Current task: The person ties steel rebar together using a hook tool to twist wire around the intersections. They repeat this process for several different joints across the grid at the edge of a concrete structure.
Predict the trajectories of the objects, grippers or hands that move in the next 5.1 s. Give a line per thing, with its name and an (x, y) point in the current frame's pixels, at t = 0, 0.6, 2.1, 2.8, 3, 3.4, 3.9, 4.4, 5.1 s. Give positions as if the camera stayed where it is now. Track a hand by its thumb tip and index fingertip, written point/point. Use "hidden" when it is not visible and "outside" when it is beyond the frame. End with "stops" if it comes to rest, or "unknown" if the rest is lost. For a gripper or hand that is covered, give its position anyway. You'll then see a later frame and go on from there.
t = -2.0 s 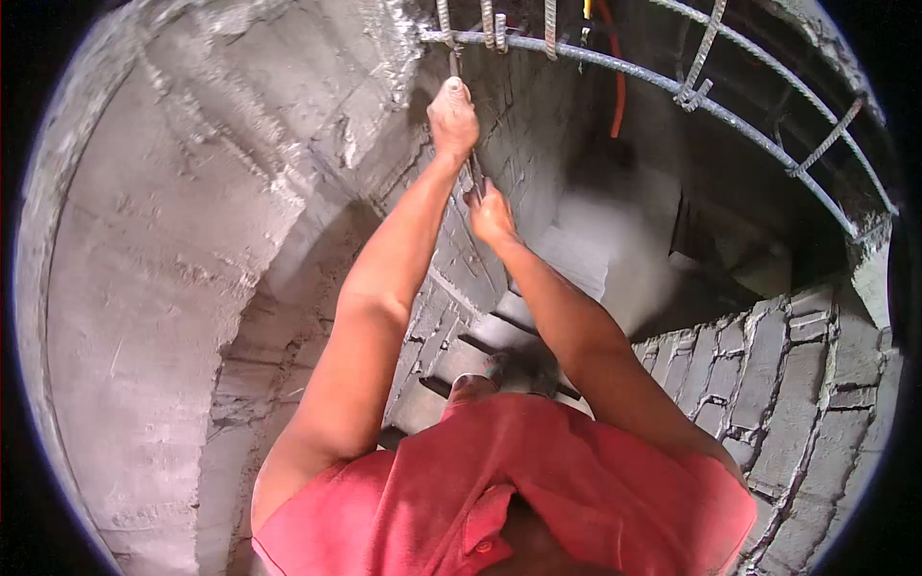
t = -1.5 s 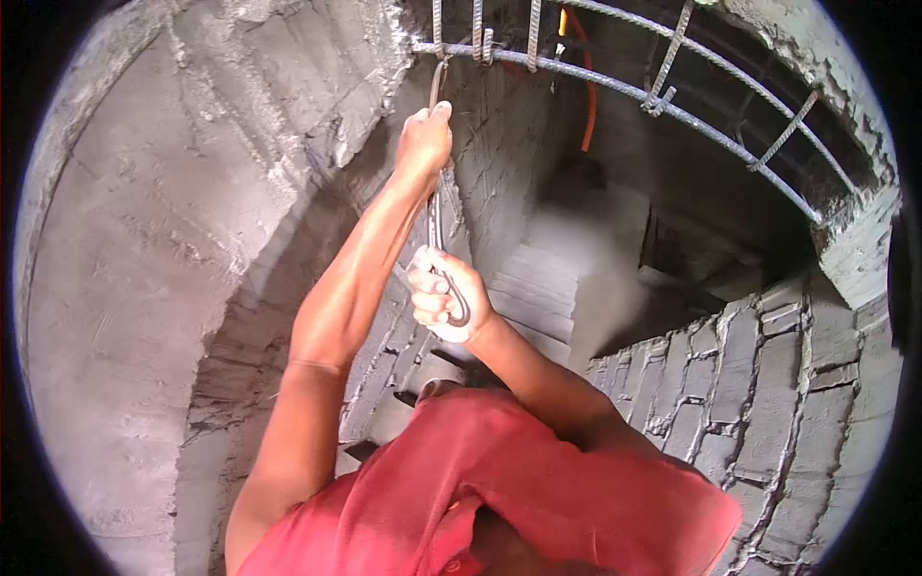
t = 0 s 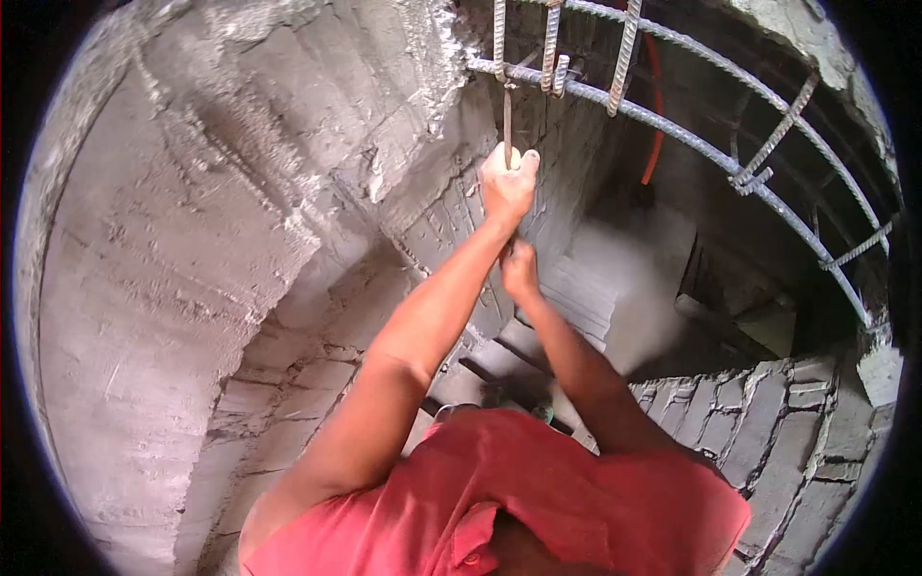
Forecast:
steel rebar hook tool: (509, 180) (581, 163) (571, 193) (550, 202) (577, 191) (543, 215) (515, 192) (507, 232) (533, 238)
bunch of curled wire scraps: hidden hidden (590, 213) (603, 238) (606, 246) (546, 263) hidden hidden (564, 268)
left hand: (534, 152)/(518, 168) (597, 134)/(586, 146) (597, 166)/(572, 177) (580, 216)/(549, 212) (609, 198)/(578, 198) (569, 214)/(542, 211) (537, 196)/(515, 197) (533, 211)/(505, 214) (565, 215)/(543, 225)
right hand: (501, 235)/(501, 237) (600, 213)/(612, 218) (576, 269)/(590, 265) (539, 300)/(534, 305) (603, 270)/(607, 268) (550, 321)/(563, 305) (530, 283)/(546, 277) (520, 326)/(506, 331) (554, 326)/(524, 338)

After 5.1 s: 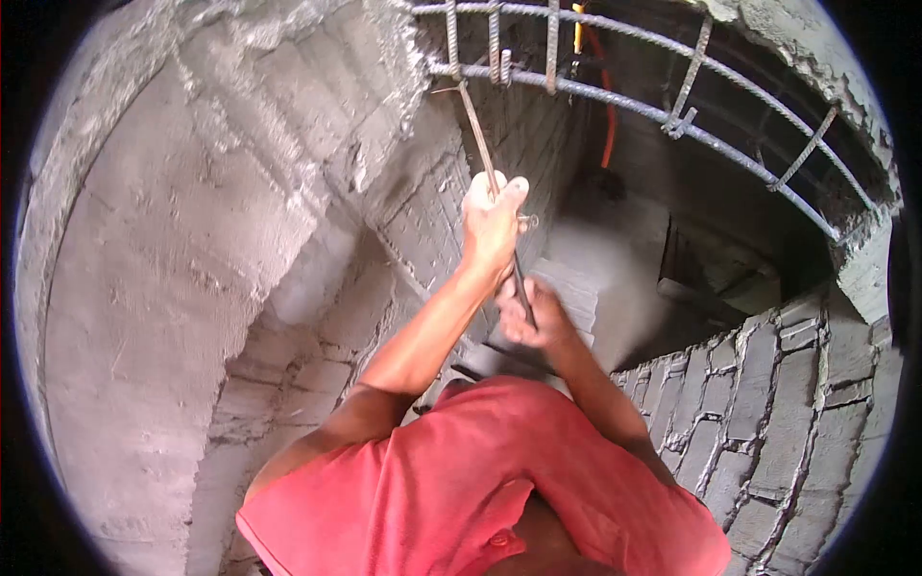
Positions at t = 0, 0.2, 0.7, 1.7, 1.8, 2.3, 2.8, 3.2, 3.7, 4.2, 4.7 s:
steel rebar hook tool: (498, 202) (522, 197) (478, 198) (517, 190) (520, 194) (501, 201) (581, 256) (575, 317) (566, 332) (577, 330) (573, 270)
thin tie wire: (454, 86) (462, 82) (461, 82) (440, 85) (446, 84) (469, 89) (471, 88) (471, 83) (477, 78) (470, 79) (467, 73)
bunch of curled wire scraps: (529, 222) (546, 228) hidden hidden hidden hidden (501, 163) (504, 144) (507, 121) (510, 98) (481, 138)
left hand: (523, 177)/(506, 188) (542, 176)/(526, 182) (491, 196)/(490, 196) (533, 219)/(514, 223) (545, 225)/(532, 231) (515, 229)/(511, 236) (464, 120)/(497, 125) (487, 83)/(489, 91) (502, 58)/(502, 60) (493, 72)/(500, 48) (459, 101)/(468, 100)
right hand: (530, 279)/(505, 295) (552, 273)/(517, 273) (497, 258)/(482, 279) (550, 272)/(523, 287) (549, 265)/(529, 286) (523, 265)/(517, 280) (576, 299)/(572, 312) (573, 352)/(568, 369) (565, 362)/(566, 375) (573, 362)/(577, 376) (572, 338)/(569, 344)

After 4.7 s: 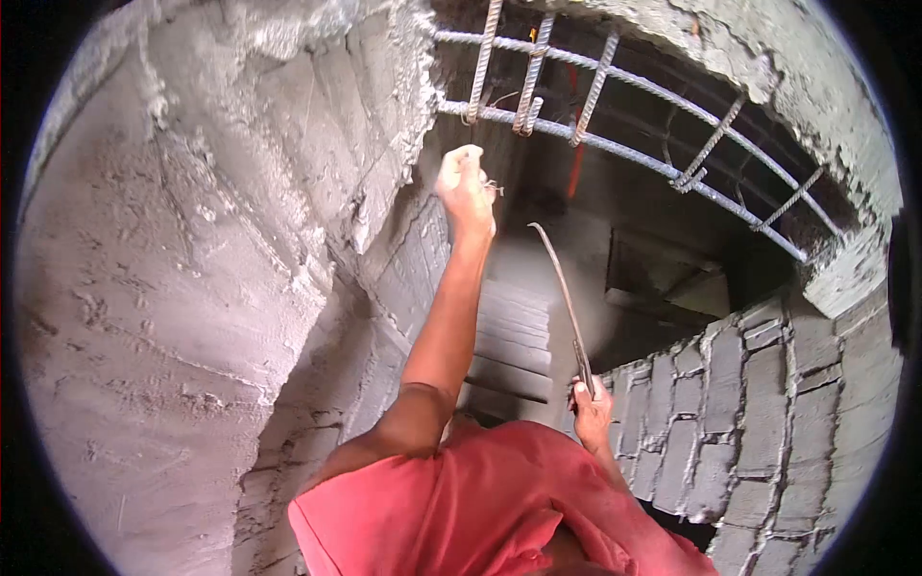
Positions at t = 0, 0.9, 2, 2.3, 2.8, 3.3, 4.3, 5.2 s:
steel rebar hook tool: (572, 314) (526, 238) (566, 269) (542, 263) (507, 240) (502, 236) (490, 236) (447, 279)
thin tie wire: (480, 114) (465, 116) stops
bunch of curled wire scraps: (491, 189) (415, 174) (468, 242) (476, 228) (460, 217) hidden hidden hidden
left hand: (469, 145)/(478, 145) (460, 118)/(459, 122) (442, 222)/(445, 237) (458, 212)/(460, 221) (459, 197)/(449, 187) (462, 185)/(476, 197) (459, 202)/(497, 204) (461, 174)/(468, 205)
right hand: (579, 380)/(574, 384) (544, 302)/(545, 308) (552, 352)/(551, 355) (531, 338)/(532, 346) (512, 303)/(527, 310) (503, 297)/(515, 304) (494, 305)/(508, 312) (416, 346)/(426, 353)

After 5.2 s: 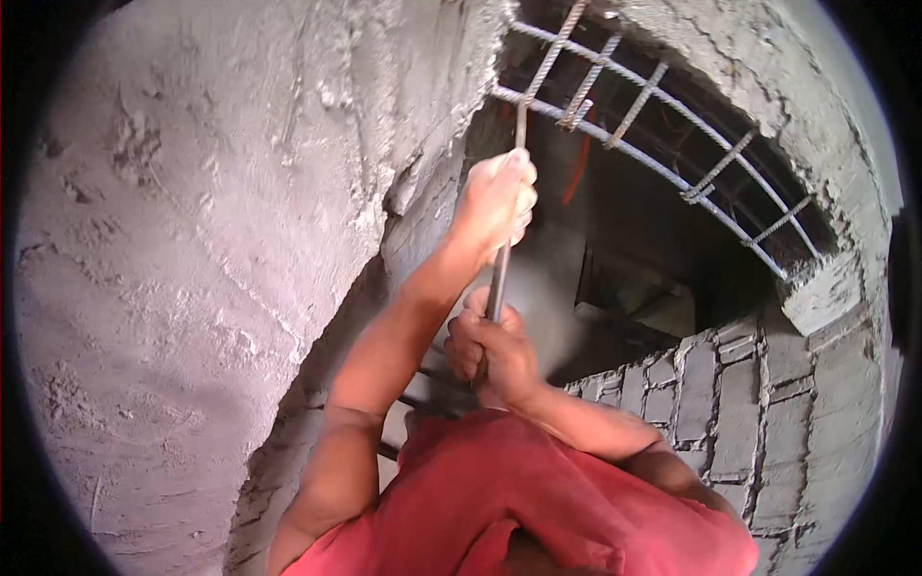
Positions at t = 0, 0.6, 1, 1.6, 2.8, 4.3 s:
steel rebar hook tool: (504, 245) (536, 229) (525, 217) (512, 196) (593, 238) (545, 264)
left hand: (524, 150)/(527, 180) (542, 189)/(551, 213) (526, 186)/(535, 214) (511, 175)/(518, 199) (567, 151)/(585, 168) (550, 132)/(543, 165)
right hand: (467, 308)/(474, 317) (525, 294)/(523, 304) (529, 270)/(518, 286) (504, 249)/(499, 253) (610, 341)/(651, 279) (524, 340)/(532, 332)

